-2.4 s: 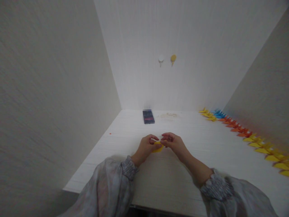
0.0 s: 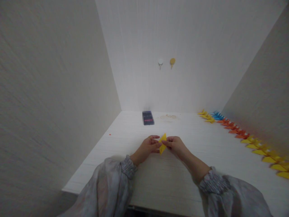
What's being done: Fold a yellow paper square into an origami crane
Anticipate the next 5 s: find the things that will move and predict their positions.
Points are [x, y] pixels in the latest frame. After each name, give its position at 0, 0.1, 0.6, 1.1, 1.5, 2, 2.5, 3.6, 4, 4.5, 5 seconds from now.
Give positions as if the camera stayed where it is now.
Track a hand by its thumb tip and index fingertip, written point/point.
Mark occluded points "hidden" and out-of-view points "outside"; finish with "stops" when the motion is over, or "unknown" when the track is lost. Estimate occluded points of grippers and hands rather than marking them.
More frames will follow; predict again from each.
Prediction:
partly folded yellow origami paper: [163, 143] [161, 145] [159, 140] [160, 149] [159, 147] [159, 148] stops
left hand: [162, 145]/[160, 138] [162, 147]/[159, 140] [158, 140]/[155, 137] [162, 149]/[156, 140] [158, 148]/[154, 140] [155, 148]/[157, 148] [155, 152]/[161, 152] [148, 152]/[151, 156] [152, 149]/[159, 146] [156, 150]/[161, 146] [156, 153]/[160, 152]
right hand: [161, 141]/[167, 146] [160, 142]/[164, 147] [161, 141]/[164, 136] [163, 140]/[164, 136] [165, 140]/[164, 139] [165, 145]/[163, 144] [164, 148]/[161, 148] [172, 151]/[163, 149] [168, 153]/[162, 150] [161, 154]/[160, 154] [161, 150]/[159, 152]

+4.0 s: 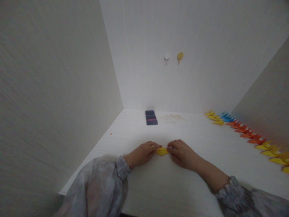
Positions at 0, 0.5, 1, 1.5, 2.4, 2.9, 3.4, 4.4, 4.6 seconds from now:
left hand: [155, 150]/[163, 147] [159, 151]/[164, 147] [158, 154]/[164, 154] [160, 152]/[161, 154] [160, 152]/[158, 152] [159, 152]/[157, 149] [162, 153]/[158, 150] [156, 152]/[162, 154] [160, 155]/[162, 154]
right hand: [172, 154]/[166, 152] [164, 156]/[164, 156] [164, 152]/[162, 153] [164, 150]/[163, 153] [165, 152]/[165, 154] [165, 152]/[164, 151] [160, 152]/[163, 150] [169, 151]/[162, 146] [169, 153]/[164, 148]

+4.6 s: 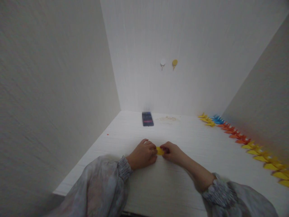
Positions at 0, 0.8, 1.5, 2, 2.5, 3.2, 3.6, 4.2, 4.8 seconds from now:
partly folded yellow origami paper: [159, 151] [157, 157] [158, 157] [158, 156] [158, 157] [158, 157] [158, 158] [158, 156] [158, 155]
left hand: [156, 156]/[158, 154] [157, 158]/[160, 159] [159, 158]/[157, 160] [157, 156]/[155, 157] [160, 156]/[156, 155] [158, 156]/[156, 155] [159, 155]/[156, 156] [158, 157]/[158, 158] [154, 163]/[156, 158]
right hand: [165, 154]/[160, 150] [160, 159]/[158, 161] [159, 154]/[158, 157] [162, 155]/[162, 157] [160, 154]/[161, 156] [164, 155]/[160, 152] [158, 155]/[159, 151] [161, 153]/[159, 151] [165, 154]/[160, 151]

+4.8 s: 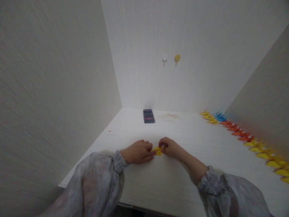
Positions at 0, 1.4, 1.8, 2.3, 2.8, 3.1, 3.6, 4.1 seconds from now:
left hand: [154, 159]/[155, 155] [159, 148]/[156, 146] [155, 146]/[155, 147] [155, 153]/[156, 153] [154, 148]/[156, 149] [154, 149]/[155, 147] [155, 151]/[156, 149] [154, 152]/[156, 151]
right hand: [164, 151]/[160, 148] [161, 147]/[159, 148] [160, 148]/[157, 148] [159, 153]/[158, 154] [158, 151]/[156, 154] [158, 150]/[156, 152] [156, 155]/[155, 154] [157, 149]/[156, 150]

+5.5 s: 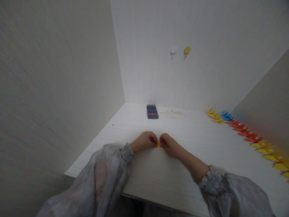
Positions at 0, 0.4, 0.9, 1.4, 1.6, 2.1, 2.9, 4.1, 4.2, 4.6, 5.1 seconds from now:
partly folded yellow origami paper: [159, 144] [158, 144] [158, 143] [160, 148] [159, 146] [157, 148] [158, 147] [156, 150] [156, 149] [158, 146] [157, 146]
left hand: [157, 146]/[157, 144] [158, 146]/[157, 144] [157, 145]/[157, 138] [157, 144]/[162, 146] [160, 146]/[163, 146] [158, 145]/[160, 147] [157, 146]/[158, 148] [159, 148]/[157, 146] [159, 149]/[157, 146] [157, 150]/[157, 145] [158, 150]/[156, 143]
right hand: [164, 144]/[161, 143] [160, 143]/[160, 142] [164, 145]/[160, 140] [164, 144]/[163, 147] [163, 147]/[161, 149] [161, 148]/[160, 150] [160, 145]/[160, 146] stops

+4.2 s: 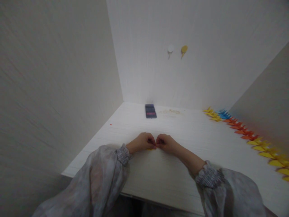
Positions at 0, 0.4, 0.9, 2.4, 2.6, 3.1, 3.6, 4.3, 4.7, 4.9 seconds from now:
partly folded yellow origami paper: [154, 149] [156, 146] [155, 145] [159, 135] [159, 134] [161, 133] [158, 134] stops
left hand: [157, 149]/[155, 146] [155, 149]/[155, 144] [156, 149]/[154, 143] [160, 136]/[158, 133] [159, 134]/[157, 132] [159, 134]/[159, 133] [160, 136]/[159, 133] [159, 136]/[158, 134] stops
right hand: [158, 146]/[158, 145] [161, 145]/[158, 143] [156, 146]/[158, 143] [162, 134]/[163, 128] [159, 133]/[161, 134] [162, 133]/[161, 131] [161, 133]/[161, 133] [159, 134]/[161, 136] [161, 133]/[160, 133] [160, 134]/[160, 134]

